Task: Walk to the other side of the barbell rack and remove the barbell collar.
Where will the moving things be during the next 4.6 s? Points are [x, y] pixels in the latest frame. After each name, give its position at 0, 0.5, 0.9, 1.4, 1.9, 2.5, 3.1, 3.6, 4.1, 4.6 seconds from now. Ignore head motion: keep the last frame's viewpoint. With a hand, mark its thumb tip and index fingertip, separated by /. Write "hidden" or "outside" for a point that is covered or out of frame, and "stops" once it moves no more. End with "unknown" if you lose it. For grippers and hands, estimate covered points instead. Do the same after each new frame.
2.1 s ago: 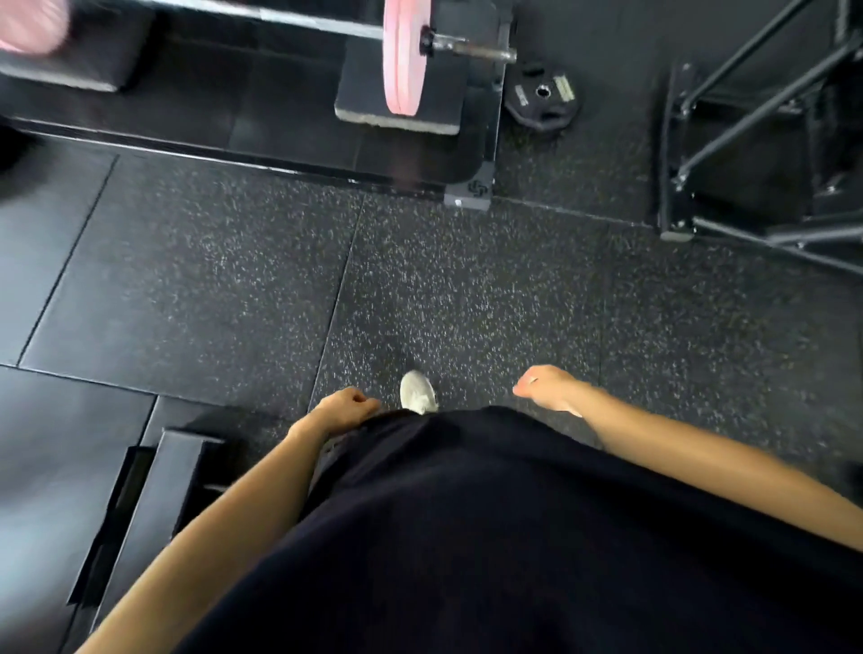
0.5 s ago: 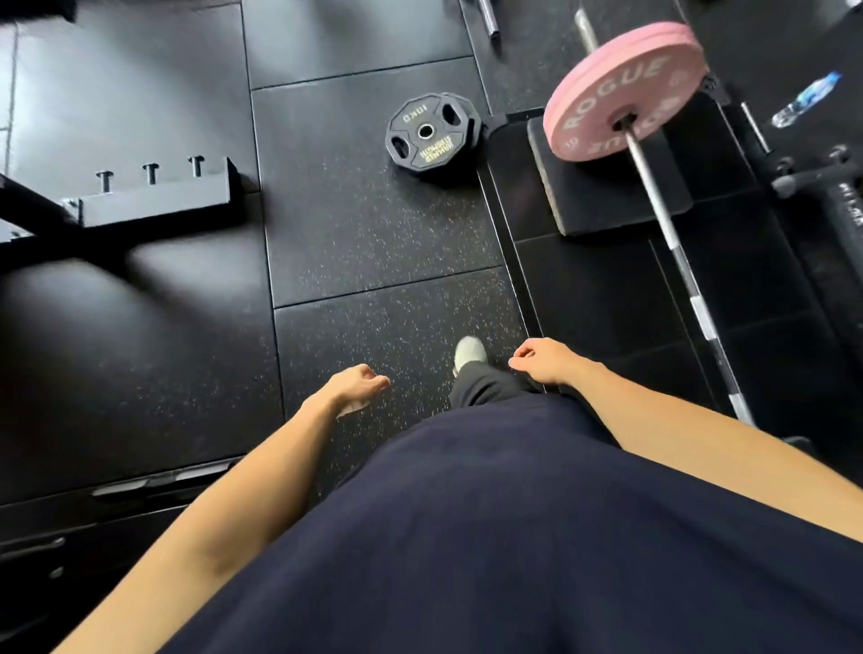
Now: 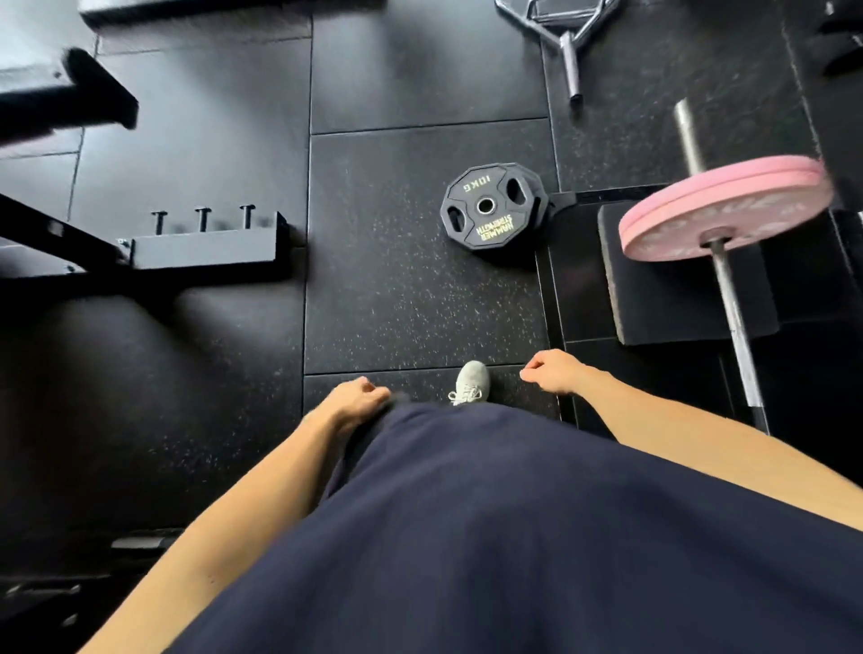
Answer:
left hand: [386, 383]/[375, 391] [346, 200]/[339, 216] [303, 60]/[296, 78] outside outside outside outside outside outside outside
right hand: [519, 367]/[525, 371] [461, 187]/[469, 193] [420, 50]/[428, 63] outside outside outside outside outside outside outside

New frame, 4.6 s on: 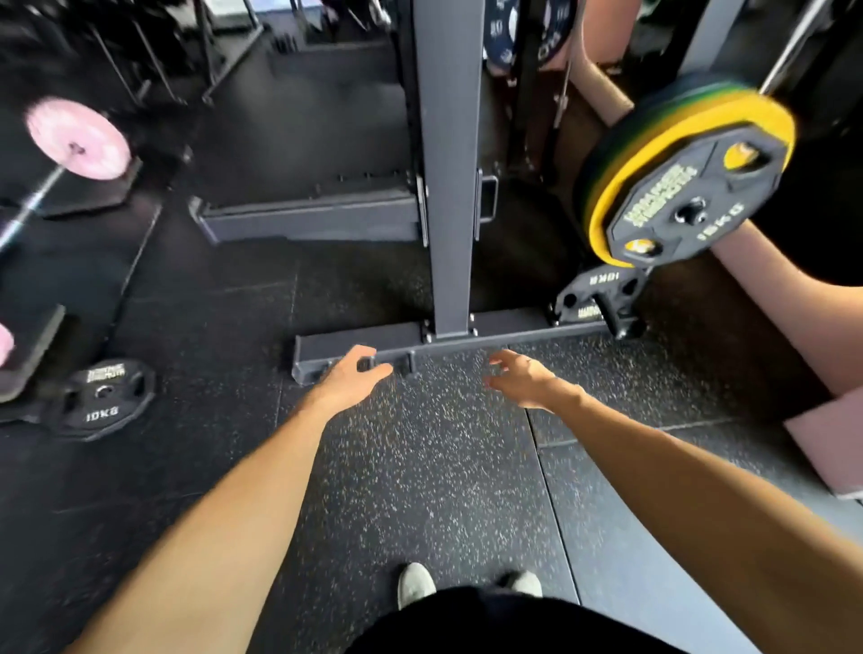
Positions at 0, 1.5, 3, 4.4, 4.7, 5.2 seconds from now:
left hand: [389, 357]/[374, 347] outside outside outside outside outside
right hand: [483, 374]/[487, 356] outside outside outside outside outside

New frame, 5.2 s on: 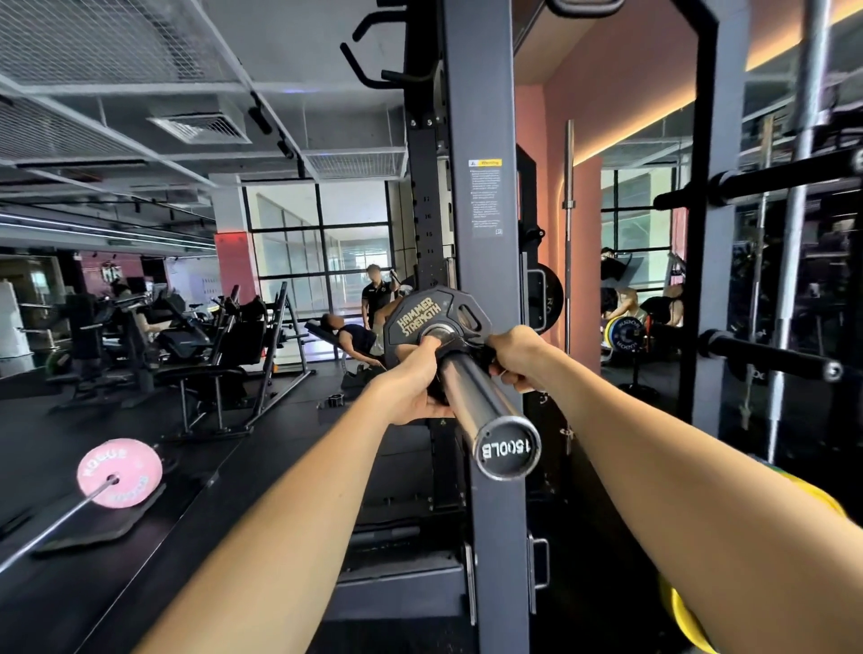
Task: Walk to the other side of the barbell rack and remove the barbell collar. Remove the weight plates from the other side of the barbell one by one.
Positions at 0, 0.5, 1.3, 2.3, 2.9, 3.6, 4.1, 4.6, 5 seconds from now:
black barbell collar: [462, 364] [486, 403] [522, 543] [184, 435] [241, 481] [281, 552] [288, 571] stops
left hand: [442, 340]/[460, 372] [463, 373]/[492, 407] [531, 500]/[528, 521] [160, 497]/[150, 417] [236, 519]/[238, 464] [284, 577]/[278, 542] [289, 596]/[282, 564] [273, 555]/[261, 530] [239, 536]/[227, 507]
right hand: [494, 342]/[492, 361] [532, 368]/[534, 395] [602, 469]/[599, 521] [234, 381]/[243, 406] [263, 463]/[269, 483] [297, 540]/[299, 548] [305, 558]/[308, 565] [293, 526]/[305, 512] [268, 512]/[284, 481]

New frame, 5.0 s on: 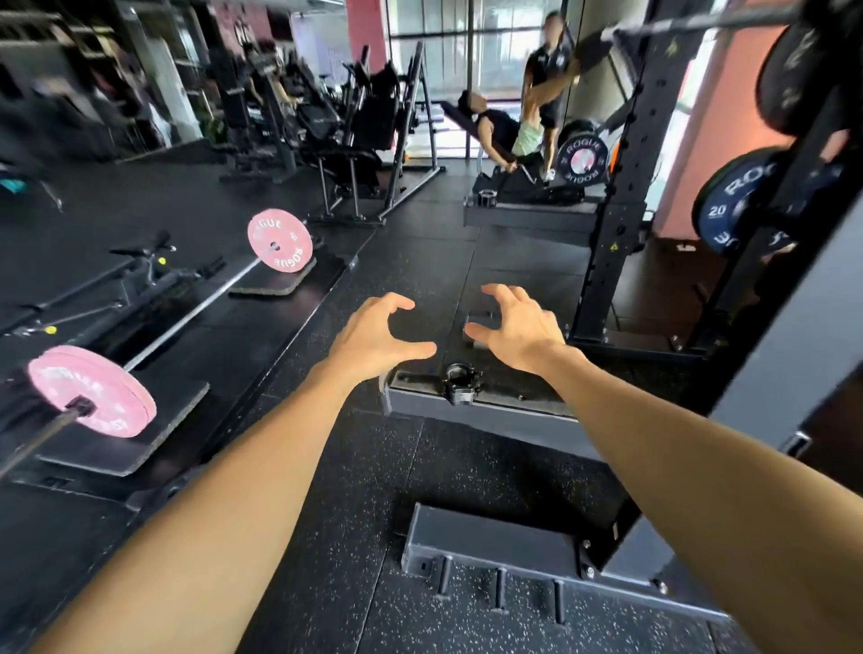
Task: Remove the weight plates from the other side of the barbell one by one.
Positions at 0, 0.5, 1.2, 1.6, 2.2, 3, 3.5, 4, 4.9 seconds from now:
black 2.5 kg Hammer Strength plate: [806, 70] [806, 70] [806, 70] [806, 70] [842, 49] outside outside outside hidden
left hand: [434, 348]/[413, 305] [569, 377]/[504, 258] unknown
right hand: [468, 324]/[487, 284] [633, 328]/[676, 219] unknown

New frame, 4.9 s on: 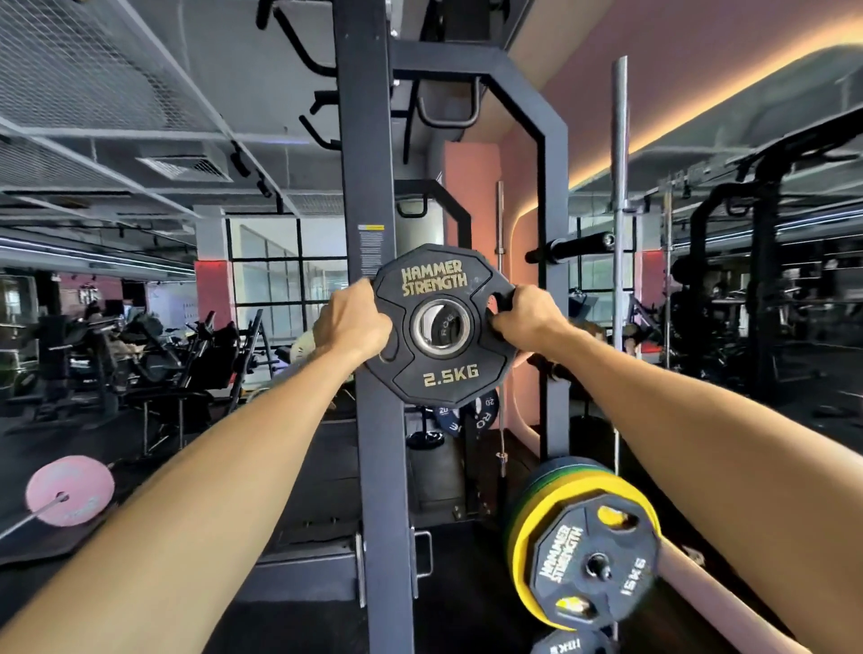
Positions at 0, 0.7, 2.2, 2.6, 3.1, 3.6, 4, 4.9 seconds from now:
black 2.5 kg Hammer Strength plate: [441, 326] [551, 316] [627, 242] [600, 240] [572, 249] [559, 251] [563, 251] [566, 249]
left hand: [364, 318]/[368, 308] [494, 308]/[497, 300] [592, 234]/[593, 230] [568, 234]/[569, 229] [543, 245]/[538, 232] [534, 248]/[529, 229] [544, 261]/[539, 263] [546, 324]/[518, 305]
right hand: [501, 318]/[501, 325] [601, 313]/[607, 315] [660, 242]/[668, 244] [632, 238]/[638, 240] [598, 246]/[602, 244] [586, 248]/[585, 248] [589, 252]/[591, 251] [579, 324]/[570, 300]

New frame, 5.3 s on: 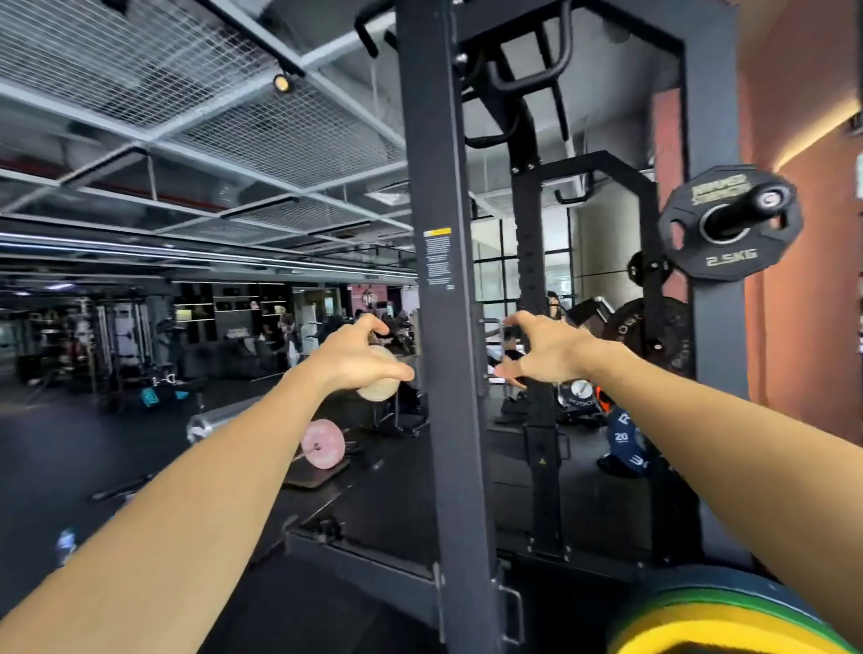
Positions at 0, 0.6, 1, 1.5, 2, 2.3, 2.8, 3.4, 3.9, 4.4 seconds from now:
small cream Rogue plate: [376, 378] [376, 378] [376, 378] [376, 378] [376, 373] [363, 380] [309, 399] [219, 432] [239, 366] [372, 332]
left hand: [404, 370]/[381, 332] [233, 376]/[225, 345] [270, 364]/[262, 342] [331, 363]/[330, 346] [357, 364]/[360, 361] [348, 371]/[346, 371] [289, 388]/[287, 387] [189, 413]/[189, 410] [205, 349]/[212, 344] [342, 313]/[346, 310]
right hand: [482, 371]/[496, 321] [283, 368]/[311, 332] [308, 362]/[334, 339] [380, 373]/[404, 360] [380, 363]/[387, 368] [371, 371]/[369, 380] [319, 389]/[317, 402] [221, 422]/[229, 434] [236, 353]/[255, 363] [386, 318]/[397, 326]

